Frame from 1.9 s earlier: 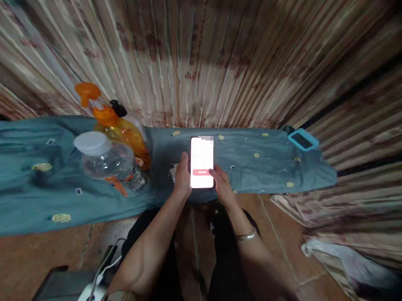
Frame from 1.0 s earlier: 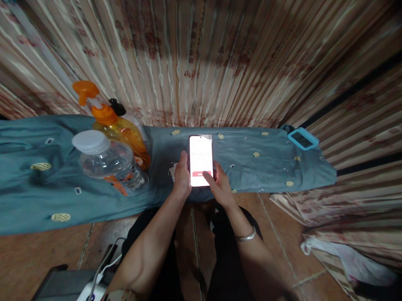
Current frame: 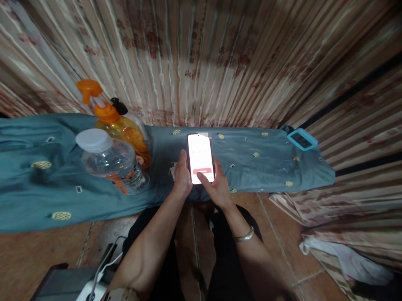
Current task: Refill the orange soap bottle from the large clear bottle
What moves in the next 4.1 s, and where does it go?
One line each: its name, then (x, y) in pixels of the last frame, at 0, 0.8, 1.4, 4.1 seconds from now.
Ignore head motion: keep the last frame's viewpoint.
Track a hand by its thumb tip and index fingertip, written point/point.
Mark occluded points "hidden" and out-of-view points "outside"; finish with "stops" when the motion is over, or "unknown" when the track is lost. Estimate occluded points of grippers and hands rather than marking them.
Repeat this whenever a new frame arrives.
right hand: (198, 172)/(210, 155) (190, 175)/(214, 154) (193, 173)/(213, 154) unknown

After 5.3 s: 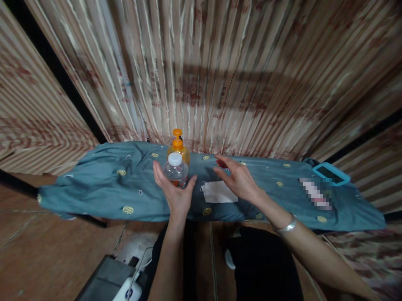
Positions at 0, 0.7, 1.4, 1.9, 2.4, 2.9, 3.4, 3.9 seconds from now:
large clear bottle: (176, 174) (180, 174) (187, 174) stops
white bottle cap: (175, 159) (180, 159) (188, 160) (188, 160) (186, 160) (187, 161) (192, 153) hidden
left hand: (196, 177)/(160, 162) (194, 177)/(170, 164) (199, 179)/(177, 164) stops
right hand: (214, 168)/(213, 157) (169, 164)/(185, 159) (178, 161)/(191, 159) (181, 161)/(193, 161) (180, 166)/(190, 159) (189, 165)/(185, 158) (194, 159)/(188, 152) unknown

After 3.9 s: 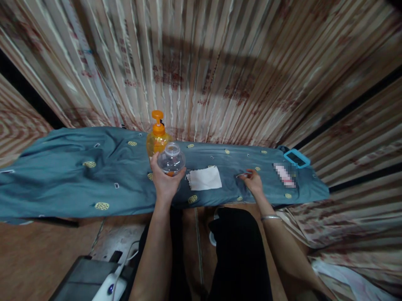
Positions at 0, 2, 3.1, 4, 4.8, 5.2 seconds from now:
orange soap bottle: (158, 145) (195, 148) (215, 156) (216, 157) (213, 161) (214, 161)
orange pump with tube: (158, 122) (207, 118) (225, 135) (227, 137) stops
left hand: (184, 169)/(158, 152) (185, 170)/(155, 154) (223, 169)/(201, 147) (221, 174)/(199, 150) (220, 175)/(197, 152) (221, 174)/(196, 152)

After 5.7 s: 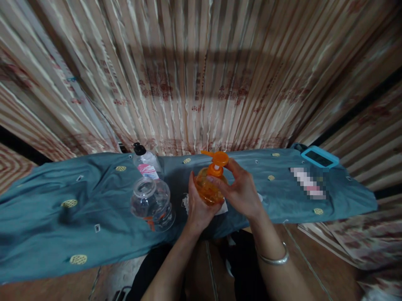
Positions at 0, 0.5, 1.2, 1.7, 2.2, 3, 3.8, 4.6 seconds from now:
orange pump with tube: (218, 164) (219, 165) (219, 165) (220, 165) (218, 164) (222, 160) (238, 153) (251, 156)
right hand: (208, 176)/(212, 162) (208, 176)/(216, 164) (214, 174)/(215, 166) (210, 177)/(210, 170) (211, 178)/(212, 165) (213, 173)/(215, 162) (223, 168)/(225, 159) (230, 168)/(237, 155)

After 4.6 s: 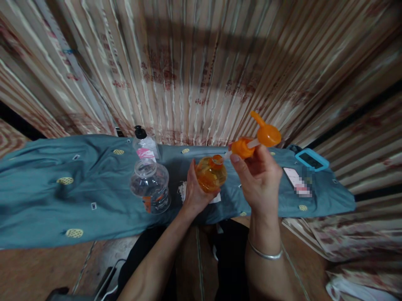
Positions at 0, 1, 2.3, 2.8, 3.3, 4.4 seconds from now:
large clear bottle: (151, 186) (151, 186) (151, 186) (151, 186) (151, 186) (167, 205)
orange soap bottle: (211, 174) (210, 171) (208, 172) (210, 172) (208, 182) (208, 182)
orange pump with tube: (253, 143) outside (248, 178) (254, 185) stops
left hand: (220, 190)/(192, 159) (219, 187)/(192, 157) (221, 188)/(190, 157) (220, 190)/(190, 160) (217, 219)/(185, 185) (187, 219)/(165, 196)
right hand: (230, 156)/(237, 144) outside (250, 182)/(252, 176) (218, 216)/(217, 210) (184, 212)/(185, 199) (190, 201)/(176, 201)

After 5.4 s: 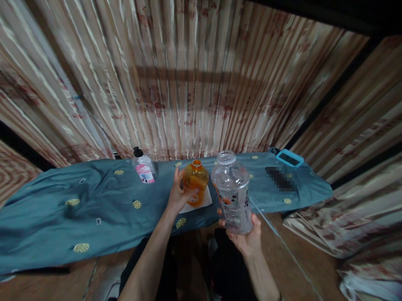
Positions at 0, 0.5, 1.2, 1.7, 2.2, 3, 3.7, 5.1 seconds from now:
large clear bottle: (233, 196) (232, 195) (224, 199) (224, 201) (223, 205) (227, 207) (225, 209) (224, 212)
left hand: (198, 188)/(180, 167) (199, 187)/(186, 175) stops
right hand: (252, 213)/(234, 204) (251, 212)/(239, 204) (244, 213)/(234, 206) (243, 218)/(234, 209) (242, 223)/(233, 214) (248, 224)/(239, 216) (252, 241)/(239, 225) (247, 253)/(240, 233)

